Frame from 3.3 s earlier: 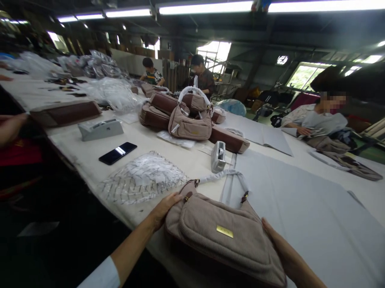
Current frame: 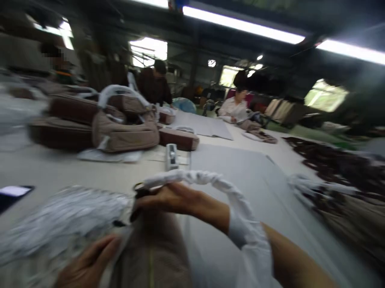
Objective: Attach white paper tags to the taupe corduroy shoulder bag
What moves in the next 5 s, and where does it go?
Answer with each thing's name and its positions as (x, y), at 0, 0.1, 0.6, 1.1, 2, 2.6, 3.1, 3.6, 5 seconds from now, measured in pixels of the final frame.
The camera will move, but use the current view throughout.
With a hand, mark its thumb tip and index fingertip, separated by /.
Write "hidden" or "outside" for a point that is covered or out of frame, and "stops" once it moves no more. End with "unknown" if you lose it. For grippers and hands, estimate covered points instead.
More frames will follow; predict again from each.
taupe corduroy shoulder bag: (152, 252) (148, 266) (141, 261) (142, 258) (145, 251) (142, 248) (142, 249) (145, 245) hidden
white paper tag: hidden hidden (117, 236) (129, 221) (137, 220) (125, 220) (114, 226) (122, 223) hidden

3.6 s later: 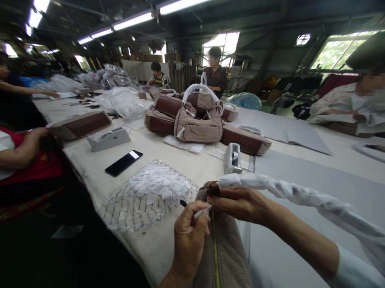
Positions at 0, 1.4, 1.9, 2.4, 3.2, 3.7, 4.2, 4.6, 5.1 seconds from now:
taupe corduroy shoulder bag: (223, 248) hidden hidden (210, 221) (200, 234) (199, 237) (207, 252) (211, 263) (215, 272)
white paper tag: (202, 212) hidden hidden (210, 204) (203, 209) (205, 204) (206, 209) (208, 213) (209, 220)
right hand: (221, 204)/(209, 202) (235, 163)/(239, 167) unknown

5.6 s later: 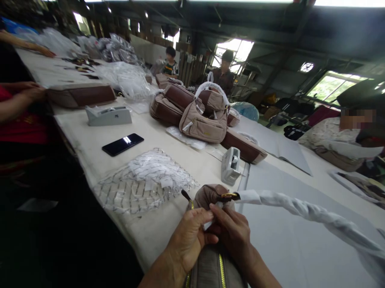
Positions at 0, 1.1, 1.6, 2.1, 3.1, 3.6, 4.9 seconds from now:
taupe corduroy shoulder bag: (212, 256) (212, 244) (227, 253) (227, 253) (227, 246) (223, 244) (230, 244)
white paper tag: hidden hidden hidden (189, 212) (207, 210) (205, 212) (212, 204)

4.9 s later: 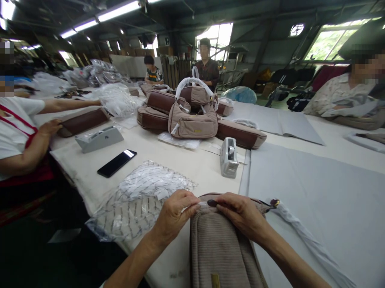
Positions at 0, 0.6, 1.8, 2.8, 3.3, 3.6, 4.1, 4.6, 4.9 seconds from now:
white paper tag: (202, 207) (204, 208) (196, 207) (202, 200) (208, 202) (203, 206) (206, 202) (208, 201) (205, 201)
left hand: (198, 205)/(202, 204) (201, 208)/(204, 208) (196, 204)/(198, 208) (199, 201)/(203, 202) (207, 203)/(211, 204) (207, 204)/(209, 208) (213, 200)/(208, 197) (215, 197)/(209, 205) (210, 201)/(206, 203)
right hand: (217, 206)/(211, 207) (216, 210)/(208, 209) (220, 197)/(223, 198) (215, 204)/(203, 197) (213, 204)/(203, 204) (223, 201)/(219, 178) (212, 204)/(207, 191) stops

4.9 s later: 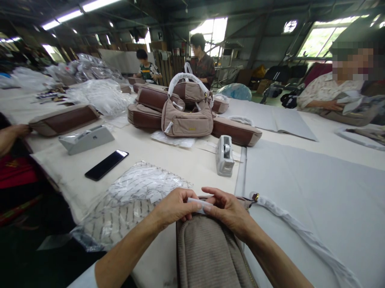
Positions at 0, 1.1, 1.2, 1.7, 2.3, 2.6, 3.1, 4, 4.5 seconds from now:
taupe corduroy shoulder bag: (212, 252) (214, 255) (213, 256) (217, 258) (214, 245) (215, 223) (216, 218) (215, 246) (218, 255)
white paper tag: (199, 205) (203, 212) (204, 212) (200, 214) (198, 217) (197, 219) (198, 217) (209, 216) (207, 217)
piece of clear tape: hidden hidden hidden hidden hidden hidden hidden (213, 197) (209, 213)
left hand: (204, 204)/(200, 207) (197, 213)/(203, 215) (196, 213)/(203, 215) (196, 210)/(203, 205) (201, 219)/(201, 226) (196, 217)/(195, 227) (198, 215)/(197, 223) (199, 217)/(206, 218) (204, 224)/(208, 226)
right hand: (204, 206)/(201, 191) (212, 213)/(205, 213) (210, 209)/(206, 210) (206, 214)/(209, 221) (206, 220)/(207, 225) (236, 158)/(235, 162) (230, 154)/(230, 157) (216, 198)/(224, 204) (209, 219)/(210, 222)

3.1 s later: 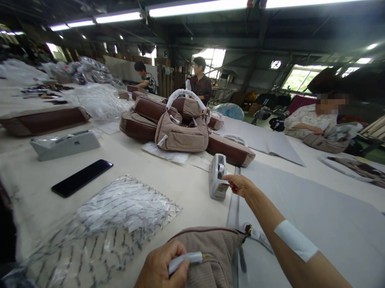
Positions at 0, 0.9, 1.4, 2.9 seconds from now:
taupe corduroy shoulder bag: (208, 262) outside outside outside
white paper tag: (185, 260) (199, 261) (197, 264) (194, 271)
piece of clear tape: hidden (207, 238) (199, 257) hidden
left hand: (186, 258)/(182, 269) (187, 263)/(194, 264) (192, 275)/(197, 279) (194, 278)/(181, 277)
right hand: (224, 175)/(225, 179) (210, 241)/(219, 249) (199, 266)/(200, 273) (190, 286)/(195, 250)

